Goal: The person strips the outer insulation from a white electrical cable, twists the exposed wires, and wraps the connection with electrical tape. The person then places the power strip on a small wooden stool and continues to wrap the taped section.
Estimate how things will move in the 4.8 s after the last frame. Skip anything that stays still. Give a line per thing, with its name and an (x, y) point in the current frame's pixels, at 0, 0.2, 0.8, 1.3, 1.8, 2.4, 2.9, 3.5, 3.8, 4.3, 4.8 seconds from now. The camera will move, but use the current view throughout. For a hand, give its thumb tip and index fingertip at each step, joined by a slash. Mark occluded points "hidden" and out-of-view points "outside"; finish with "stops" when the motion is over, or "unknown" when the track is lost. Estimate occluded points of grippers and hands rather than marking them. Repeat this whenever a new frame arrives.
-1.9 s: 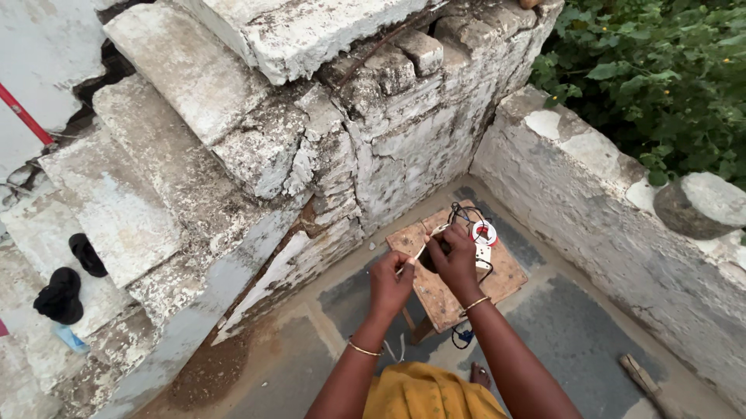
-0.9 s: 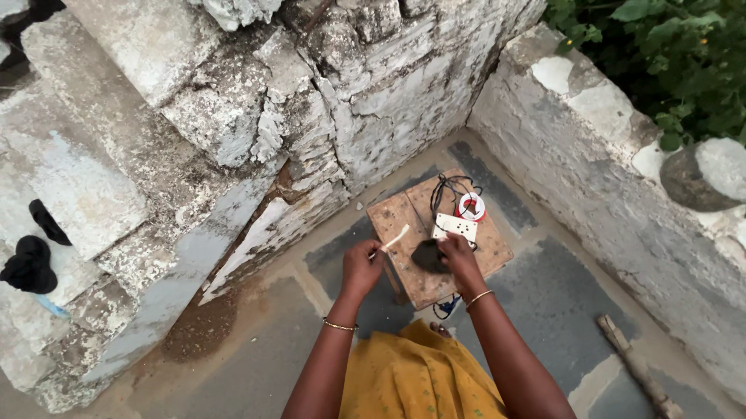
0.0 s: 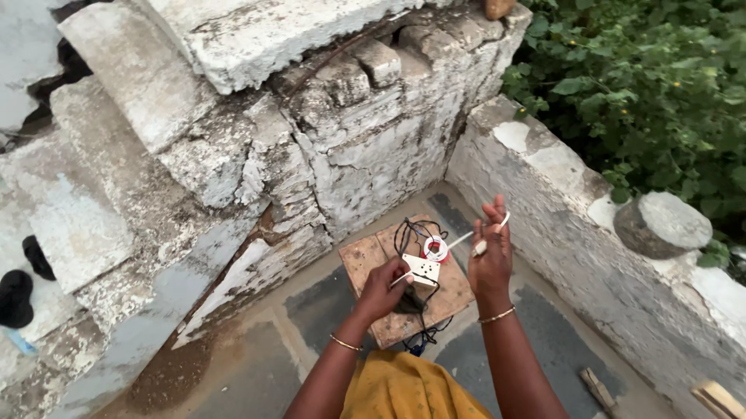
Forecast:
white electrical cable: (469, 235) (462, 235) (479, 252) (426, 265) (488, 257) (424, 278) (494, 260) (420, 292) (422, 300) (425, 295) (410, 278)
left hand: (411, 278)/(405, 272) (416, 266)/(413, 264) (426, 270)/(429, 270) (421, 267)/(416, 259) (412, 267)/(409, 261) (405, 260)/(397, 254) (417, 289)/(414, 285) (413, 270)/(411, 262) (422, 277)/(425, 279) (419, 291)/(424, 284) (404, 269)/(405, 265)
right hand: (494, 224)/(489, 206) (455, 243)/(458, 220) (511, 242)/(490, 231) (442, 264)/(431, 262) (516, 252)/(484, 243) (433, 277)/(417, 294) (511, 249)/(503, 231) (421, 296)/(411, 303) (432, 299)/(424, 309) (438, 289)/(429, 299) (419, 277)/(416, 270)

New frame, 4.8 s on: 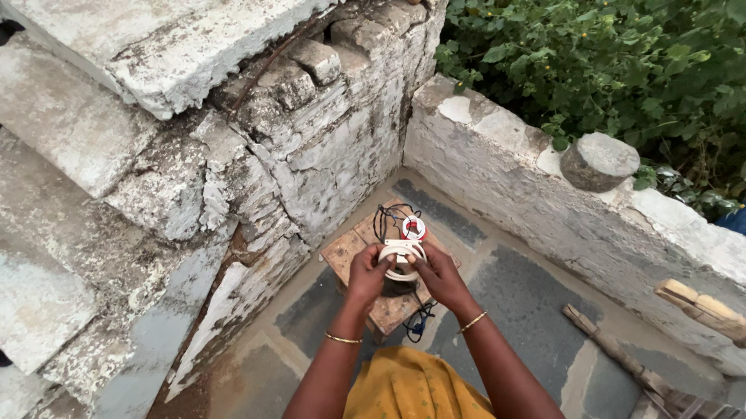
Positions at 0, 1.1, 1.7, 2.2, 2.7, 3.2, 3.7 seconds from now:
white electrical cable: (402, 261) (386, 290) (455, 254) (444, 260) (442, 250) stops
dark cloth: (397, 285) (397, 285) (397, 285) (397, 285) (409, 292) (431, 277) (425, 281)
cream socket box with black cord: (402, 249) (402, 249) (415, 258) (416, 259) (411, 264) (411, 263) (414, 278)
left hand: (394, 254)/(394, 251) (379, 285)/(376, 282) (406, 268)/(403, 268) (402, 266)/(400, 265) (402, 306)/(392, 291) (415, 271)/(413, 270) (404, 277)/(403, 263)
right hand: (411, 258)/(406, 253) (392, 284)/(395, 280) (462, 256)/(463, 255) (448, 268)/(447, 257) (440, 269)/(439, 264) (433, 295)/(428, 278) (428, 297)/(427, 280)

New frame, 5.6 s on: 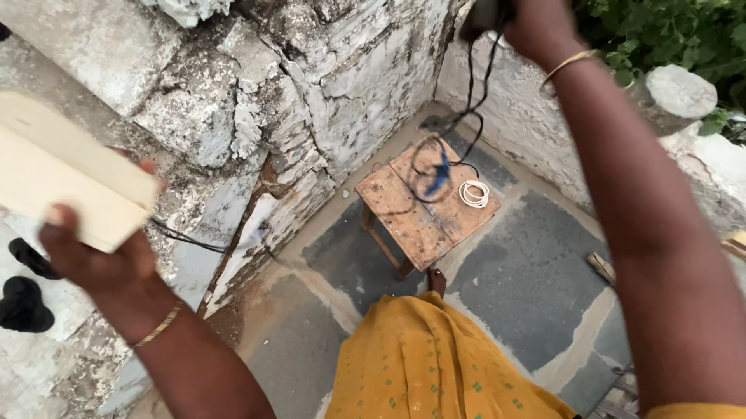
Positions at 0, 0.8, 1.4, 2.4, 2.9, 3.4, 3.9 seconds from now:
dark cloth: (484, 17) (484, 118) (490, 145) (433, 117) (421, 155) (435, 124) (418, 162)
cream socket box with black cord: (70, 172) (325, 167) (422, 163) (419, 156) (410, 149) (420, 160) (402, 153)
left hand: (61, 218)/(65, 154) (294, 184)/(336, 155) (405, 157)/(421, 150) (404, 144)/(420, 141) (391, 141)/(410, 138) (406, 149)/(420, 147) (384, 145)/(404, 143)
right hand: (510, 21)/(507, 5) (490, 122)/(500, 111) (495, 137)/(485, 124) (439, 134)/(427, 116) (433, 178)/(420, 163) (442, 136)/(430, 123) (431, 186)/(418, 170)

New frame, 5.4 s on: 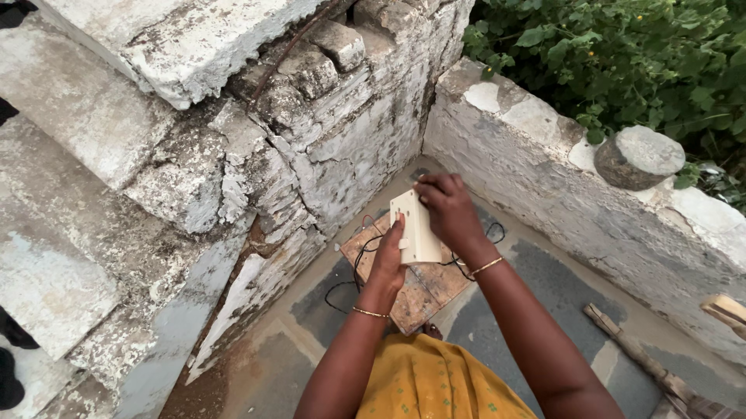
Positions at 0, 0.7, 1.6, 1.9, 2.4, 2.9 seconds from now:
dark cloth: (422, 189) (426, 208) (412, 231) (413, 229) (407, 247) (422, 223)
cream socket box with black cord: (415, 228) (417, 230) (399, 216) stops
left hand: (399, 217)/(412, 214) (402, 221)/(415, 218) (384, 224)/(399, 214) stops
right hand: (427, 201)/(419, 188) (425, 220)/(422, 196) (414, 244)/(410, 227) (420, 239)/(413, 225) (414, 261)/(404, 249) (432, 235)/(423, 224)

